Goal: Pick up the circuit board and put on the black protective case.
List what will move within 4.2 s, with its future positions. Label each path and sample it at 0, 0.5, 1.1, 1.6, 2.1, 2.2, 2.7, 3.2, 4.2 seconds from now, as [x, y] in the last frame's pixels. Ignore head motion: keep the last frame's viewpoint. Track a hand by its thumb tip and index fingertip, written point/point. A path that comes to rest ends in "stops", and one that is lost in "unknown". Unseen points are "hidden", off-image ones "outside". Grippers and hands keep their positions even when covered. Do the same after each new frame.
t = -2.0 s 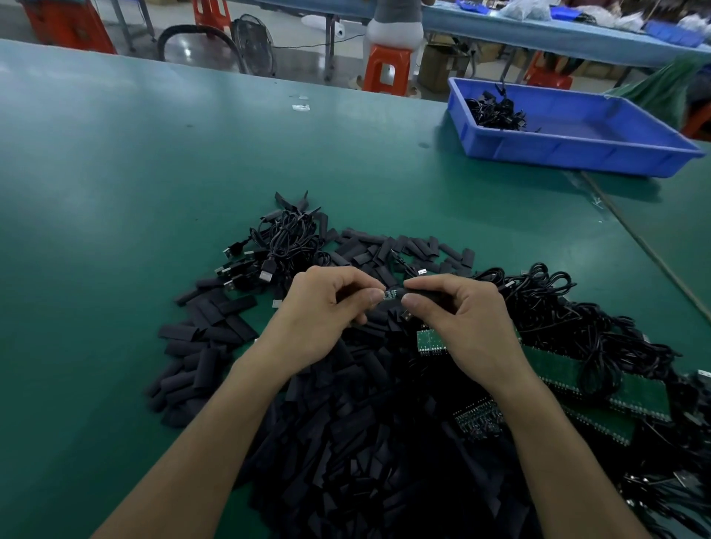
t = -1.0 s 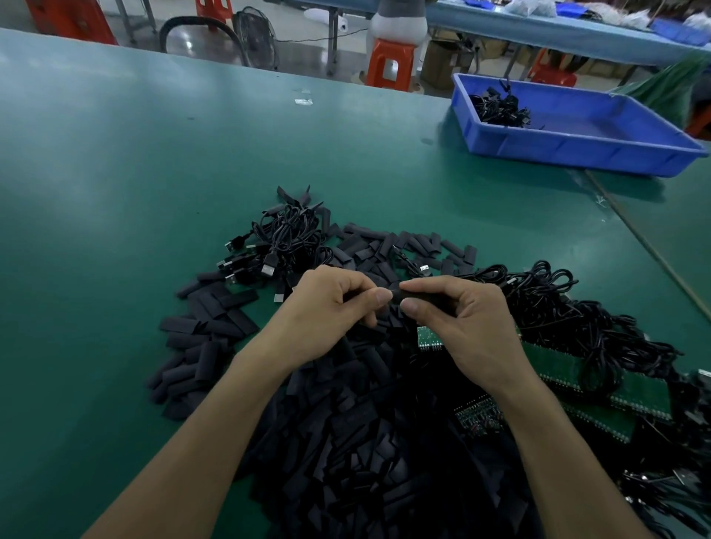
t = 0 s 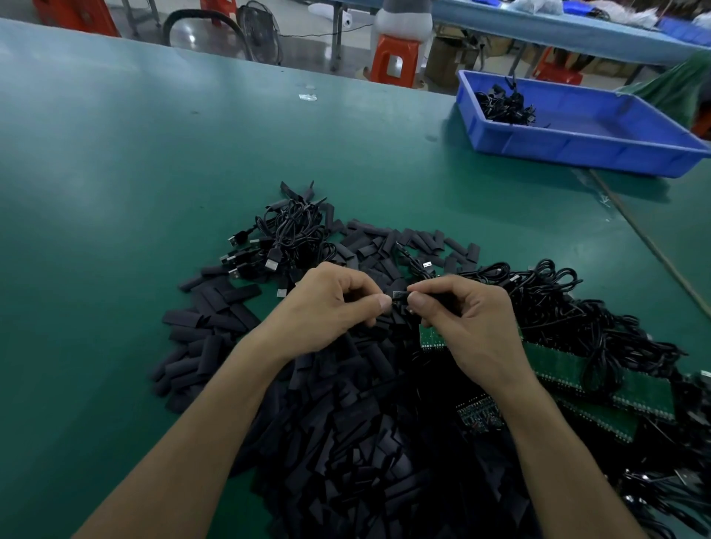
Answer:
small circuit board with black USB cable: [397, 297] [397, 301] [398, 303] [398, 306] [397, 306] [398, 307] [398, 304] [391, 294] [303, 238]
black protective sleeve: [429, 299] [430, 303] [428, 305] [428, 311] [426, 311] [426, 312] [421, 296] [409, 285] [297, 179]
green circuit board strip with cables: [432, 337] [432, 337] [432, 337] [432, 337] [432, 337] [432, 337] [432, 337] [432, 337] [435, 316]
left hand: [388, 296]/[382, 312] [387, 300]/[380, 319] [389, 302]/[387, 325] [391, 305]/[386, 328] [391, 301]/[387, 321] [392, 303]/[386, 323] [390, 300]/[393, 323] [392, 292]/[393, 313] [297, 186]/[284, 215]
right hand: [408, 298]/[408, 289] [412, 305]/[407, 290] [410, 307]/[407, 289] [407, 315]/[404, 296] [402, 317]/[404, 292] [403, 314]/[405, 293] [405, 307]/[419, 264] [416, 296]/[427, 263] [437, 315]/[427, 308]

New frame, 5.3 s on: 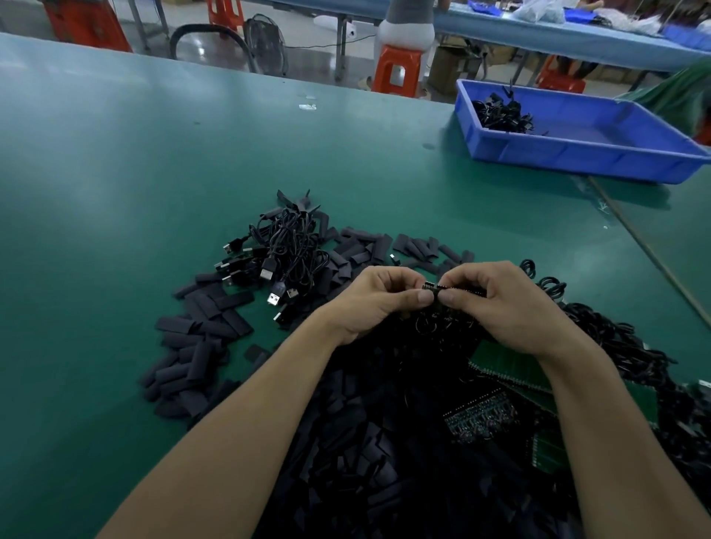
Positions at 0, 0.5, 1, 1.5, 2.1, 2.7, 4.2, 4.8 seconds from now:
green circuit board strip with cables: [444, 290] [447, 276] [489, 238] [481, 243] [478, 252] [475, 261] [494, 317] [494, 317]
small circuit board with black USB cable: [430, 287] [435, 273] [385, 214] [302, 197] [449, 267] [321, 238] [360, 272] [374, 273]
black protective sleeve: hidden hidden hidden hidden hidden hidden [379, 293] [413, 285]
left hand: [429, 300]/[424, 299] [436, 280]/[433, 284] [387, 218]/[395, 219] [312, 196]/[313, 200] [465, 264]/[467, 271] [336, 219]/[336, 223] [348, 262]/[354, 272] [360, 266]/[369, 277]
right hand: [434, 293]/[436, 300] [436, 283]/[437, 286] [488, 237]/[495, 235] [487, 241]/[491, 243] [442, 251]/[433, 248] [463, 254]/[459, 252] [395, 287]/[384, 291] [395, 286]/[395, 265]

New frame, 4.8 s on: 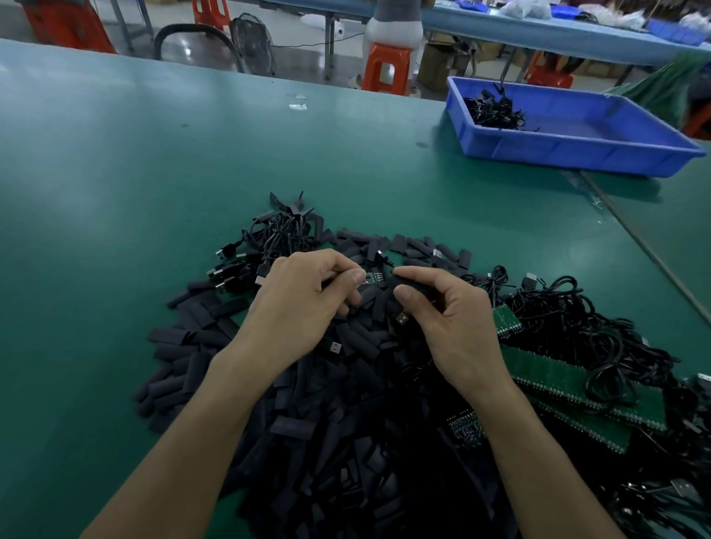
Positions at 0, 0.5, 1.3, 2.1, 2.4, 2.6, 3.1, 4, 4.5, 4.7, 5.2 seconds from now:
green circuit board strip with cables: [503, 321] [503, 321] [503, 321] [503, 321] [503, 321] [503, 321] [503, 321] [503, 321] [466, 335] [455, 339] [452, 291]
small circuit board with black USB cable: [373, 277] [377, 278] [374, 284] [376, 283] [378, 283] [378, 288] [379, 284] [380, 283] [327, 235] [289, 203] [289, 226]
black protective sleeve: [413, 288] [415, 290] [405, 292] [411, 291] [413, 290] [410, 295] [398, 273] [394, 268] [339, 218] [301, 169] hidden
left hand: [359, 270]/[369, 281] [362, 269]/[372, 280] [370, 277]/[376, 284] [371, 278]/[370, 300] [372, 280]/[370, 301] [373, 285]/[372, 303] [373, 279]/[371, 308] [379, 282]/[375, 306] [322, 235]/[336, 256] [275, 194]/[297, 203] [347, 214]/[363, 199]
right hand: [395, 290]/[395, 269] [392, 289]/[392, 268] [386, 297]/[378, 276] [391, 292]/[388, 271] [396, 284]/[392, 273] [388, 292]/[385, 271] [398, 276]/[417, 245] [397, 273]/[411, 253] [394, 304]/[390, 274] [430, 372]/[419, 317] [437, 292]/[438, 288]

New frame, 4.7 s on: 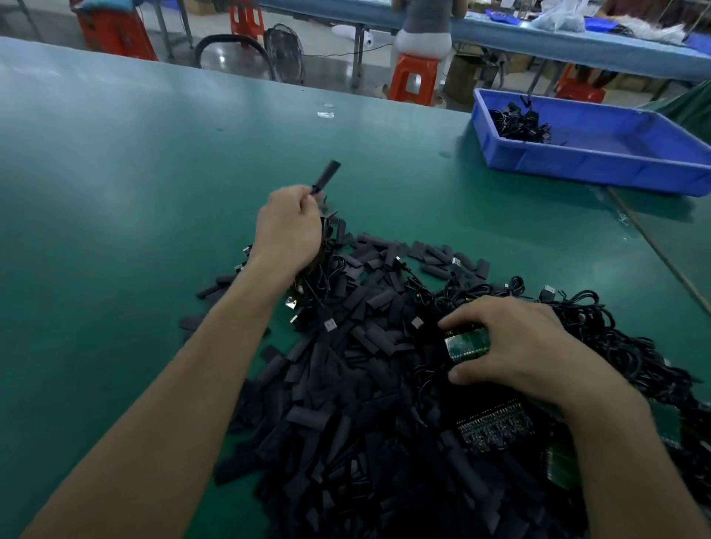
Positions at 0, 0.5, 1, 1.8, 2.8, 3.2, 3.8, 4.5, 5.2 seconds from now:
green circuit board strip with cables: [469, 343] [469, 297] [472, 306] [468, 303] [507, 285] [508, 295] [509, 316] stops
small circuit board with black USB cable: [315, 206] [313, 227] [311, 248] [311, 248] hidden hidden hidden hidden hidden
small circuit board with black USB cable: hidden hidden [453, 304] [452, 304] [351, 167] [390, 248] [386, 284] [376, 280] [387, 282]
left hand: [302, 197]/[321, 206] [368, 219]/[385, 205] [457, 318]/[448, 305] [446, 319]/[445, 309] [358, 158]/[365, 158] [378, 251]/[400, 235] [383, 289]/[382, 289] [355, 279]/[378, 260] [361, 277]/[389, 272]
right hand: [442, 375]/[434, 322] [453, 297]/[454, 294] [455, 311]/[461, 312] [451, 310]/[455, 314] [485, 286]/[492, 282] [404, 320]/[407, 307] [386, 332]/[384, 331] [400, 285]/[397, 267] [410, 287]/[405, 275]

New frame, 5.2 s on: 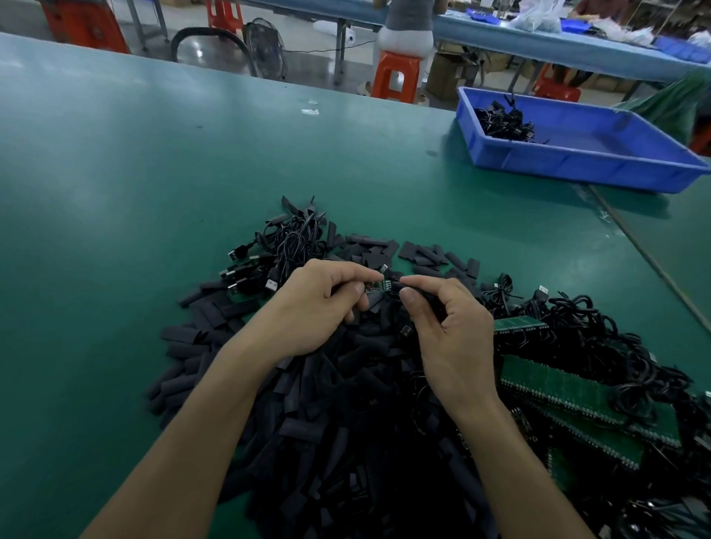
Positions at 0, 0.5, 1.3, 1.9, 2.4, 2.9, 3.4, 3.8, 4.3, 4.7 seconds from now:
green circuit board strip with cables: [515, 325] [515, 325] [515, 325] [515, 325] [515, 325] [515, 325] [515, 325] [484, 329] [490, 316] [487, 306]
small circuit board with black USB cable: [381, 286] [377, 291] [381, 292] [377, 291] [379, 297] [379, 291] [385, 293] [321, 226] [307, 244] [308, 252]
black protective sleeve: [416, 293] [410, 297] [414, 298] [413, 298] [414, 302] [399, 280] [402, 278] [333, 196] hidden hidden
left hand: [355, 282]/[383, 276] [356, 285]/[382, 282] [373, 287]/[366, 300] [365, 294]/[373, 310] [372, 300]/[376, 317] [384, 288]/[380, 310] [385, 296]/[384, 315] [326, 209]/[327, 233] [309, 213]/[282, 213] [451, 301]/[445, 277]
right hand: [405, 291]/[400, 279] [395, 302]/[391, 278] [397, 297]/[393, 283] [394, 297]/[391, 278] [389, 301]/[385, 283] [409, 279]/[419, 259] [402, 278]/[417, 258] [442, 355]/[436, 309] [458, 328]/[466, 325] [457, 314]/[464, 297]

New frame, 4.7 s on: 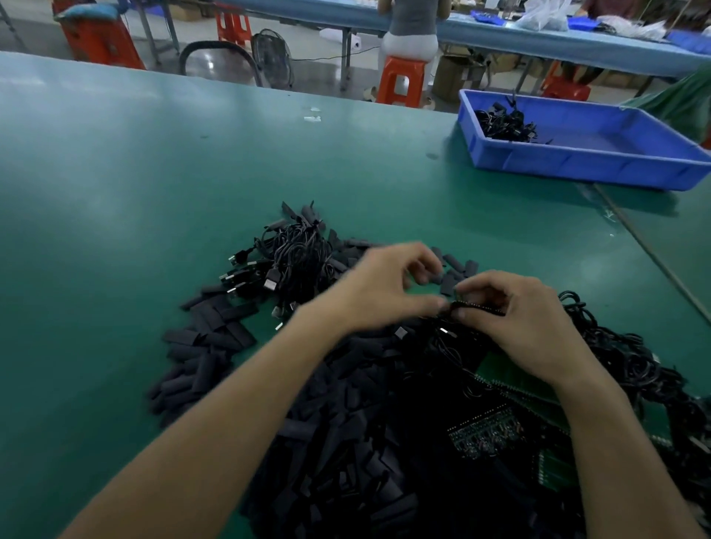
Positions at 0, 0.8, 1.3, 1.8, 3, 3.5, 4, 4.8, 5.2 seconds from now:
green circuit board strip with cables: [472, 307] [466, 325] [486, 306] hidden [501, 333] [501, 333] [501, 333] hidden hidden
small circuit board with black USB cable: hidden [451, 326] [452, 289] [363, 208] [370, 285] [375, 283] [376, 288] [371, 294] [370, 294]
left hand: [443, 302]/[436, 279] [449, 341]/[446, 325] [452, 301]/[448, 290] [367, 213]/[383, 200] [354, 291]/[364, 285] stops
right hand: [449, 315]/[455, 298] [456, 334]/[459, 331] [470, 315]/[478, 308] [421, 355]/[437, 350] [401, 291]/[391, 279] [396, 288]/[399, 274] [395, 292]/[397, 276] [386, 307]/[387, 287] [384, 312]/[387, 288]

